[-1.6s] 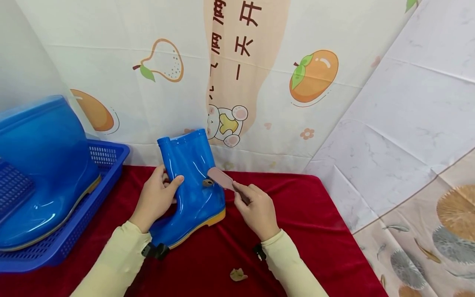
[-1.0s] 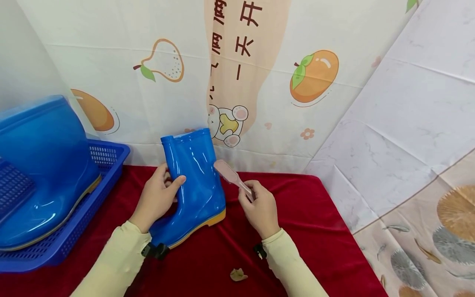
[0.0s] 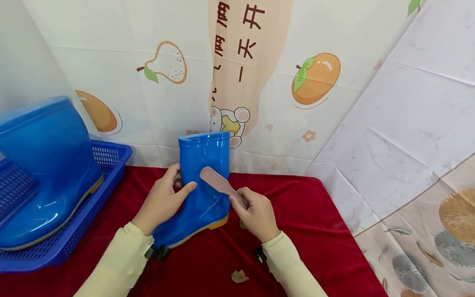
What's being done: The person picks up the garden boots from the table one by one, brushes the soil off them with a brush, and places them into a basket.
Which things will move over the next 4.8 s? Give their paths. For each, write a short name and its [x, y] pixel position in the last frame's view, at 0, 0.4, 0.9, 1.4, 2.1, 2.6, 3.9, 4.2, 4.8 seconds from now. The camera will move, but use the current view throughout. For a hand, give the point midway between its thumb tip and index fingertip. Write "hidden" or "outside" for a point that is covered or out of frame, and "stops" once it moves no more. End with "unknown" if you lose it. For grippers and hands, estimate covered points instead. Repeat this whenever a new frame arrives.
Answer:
pink shoe brush: [223, 186] [225, 188] [227, 188] [227, 184] [226, 187] [228, 189] [227, 188] [229, 186] [242, 175]
right hand: [230, 200] [231, 202] [234, 203] [232, 199] [231, 201] [233, 203] [235, 208] [239, 206] [240, 195]

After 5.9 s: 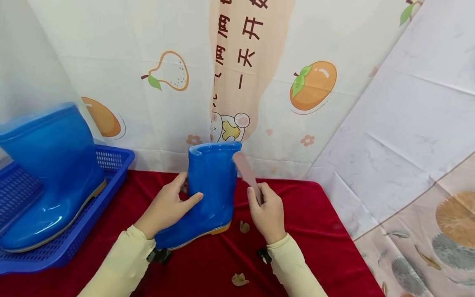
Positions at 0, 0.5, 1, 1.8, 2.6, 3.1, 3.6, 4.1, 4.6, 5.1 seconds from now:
blue rubber boot: [206, 198] [207, 199] [207, 198] [210, 198] [216, 190] [214, 198] [213, 196] [216, 187] [220, 197] [225, 190]
pink shoe brush: [247, 175] [249, 176] [251, 175] [256, 175] [263, 172] [264, 171] [266, 170] [268, 169] [255, 173] [244, 165]
left hand: [195, 185] [198, 192] [196, 185] [203, 183] [204, 174] [205, 183] [192, 194] [192, 171] [202, 180] [226, 214]
right hand: [247, 193] [249, 195] [252, 195] [255, 193] [260, 191] [260, 189] [263, 189] [264, 189] [252, 189] [248, 195]

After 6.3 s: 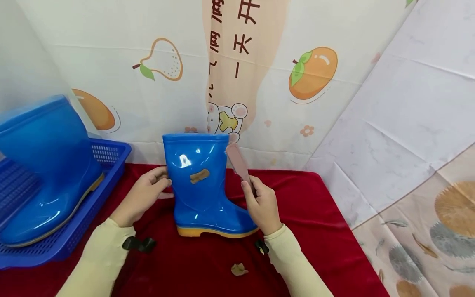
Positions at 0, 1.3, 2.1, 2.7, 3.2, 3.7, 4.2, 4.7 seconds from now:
blue rubber boot: [203, 191] [190, 179] [192, 181] [192, 181] [193, 183] [196, 183] stops
pink shoe brush: [241, 167] [241, 168] [235, 173] [230, 176] [225, 171] [215, 176] [220, 173] [216, 178]
long brown mud clump: [200, 176] [187, 164] [191, 167] [191, 167] [194, 169] [192, 171] [195, 171] [194, 174]
left hand: [171, 173] [173, 175] [163, 166] [163, 167] [167, 169] [171, 170] stops
right hand: [242, 184] [242, 184] [238, 183] [235, 185] [231, 181] [222, 185] stops

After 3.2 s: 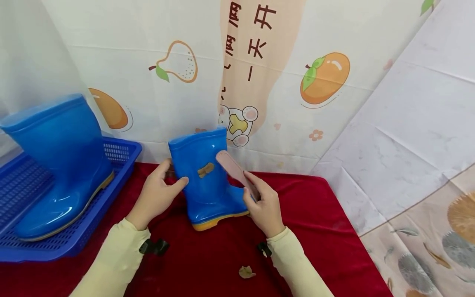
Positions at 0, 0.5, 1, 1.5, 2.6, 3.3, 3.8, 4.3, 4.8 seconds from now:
pink shoe brush: [237, 172] [227, 177] [232, 175] [228, 179] [227, 181] [226, 182] [227, 181] [229, 179] [227, 182]
right hand: [242, 183] [234, 186] [238, 186] [235, 188] stops

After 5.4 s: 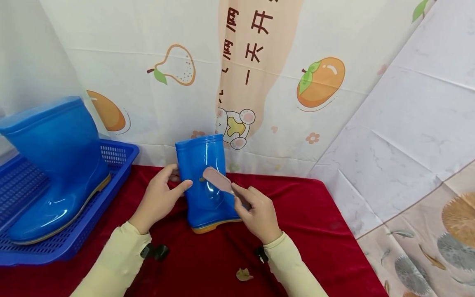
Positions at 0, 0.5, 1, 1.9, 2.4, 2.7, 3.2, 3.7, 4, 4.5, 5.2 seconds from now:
blue rubber boot: [206, 188] [208, 188] [204, 187] [206, 188] [200, 182] [201, 181] [198, 181] [197, 181] [200, 182] [200, 182] [207, 185]
pink shoe brush: [224, 184] [222, 184] [227, 184] [222, 191] [228, 184] [225, 188] [228, 185] [240, 178] [248, 172] [243, 176] [228, 185]
long brown mud clump: [203, 179] [202, 178] [202, 178] [204, 180] [206, 182] [217, 192] [235, 208] [253, 225] stops
left hand: [184, 174] [186, 175] [182, 173] [183, 173] [172, 168] [171, 169] [167, 171] [166, 169] [170, 169] [171, 169] [184, 175]
right hand: [232, 193] [231, 193] [233, 193] [230, 197] [233, 193] [231, 196] [235, 194] [245, 194] [250, 197] [247, 200] [237, 207]

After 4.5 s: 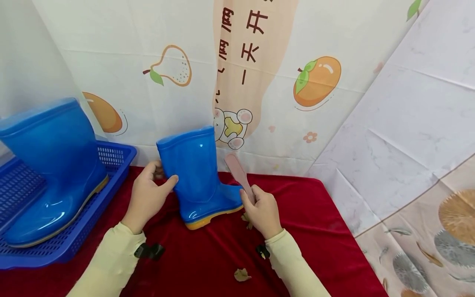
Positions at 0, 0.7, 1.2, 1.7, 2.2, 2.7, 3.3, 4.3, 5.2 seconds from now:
blue rubber boot: [197, 182] [205, 185] [200, 183] [205, 186] [205, 186] [206, 185] [208, 187] [209, 187] [158, 156]
pink shoe brush: [240, 176] [225, 185] [224, 189] [219, 188] [241, 196] [282, 210] [285, 224] hidden hidden
left hand: [168, 170] [181, 175] [175, 173] [183, 177] [182, 176] [182, 176] [182, 178] [186, 180] [144, 176]
right hand: [245, 200] [235, 207] [234, 212] [230, 213] [251, 220] [293, 232] [289, 244] [251, 203] [259, 202]

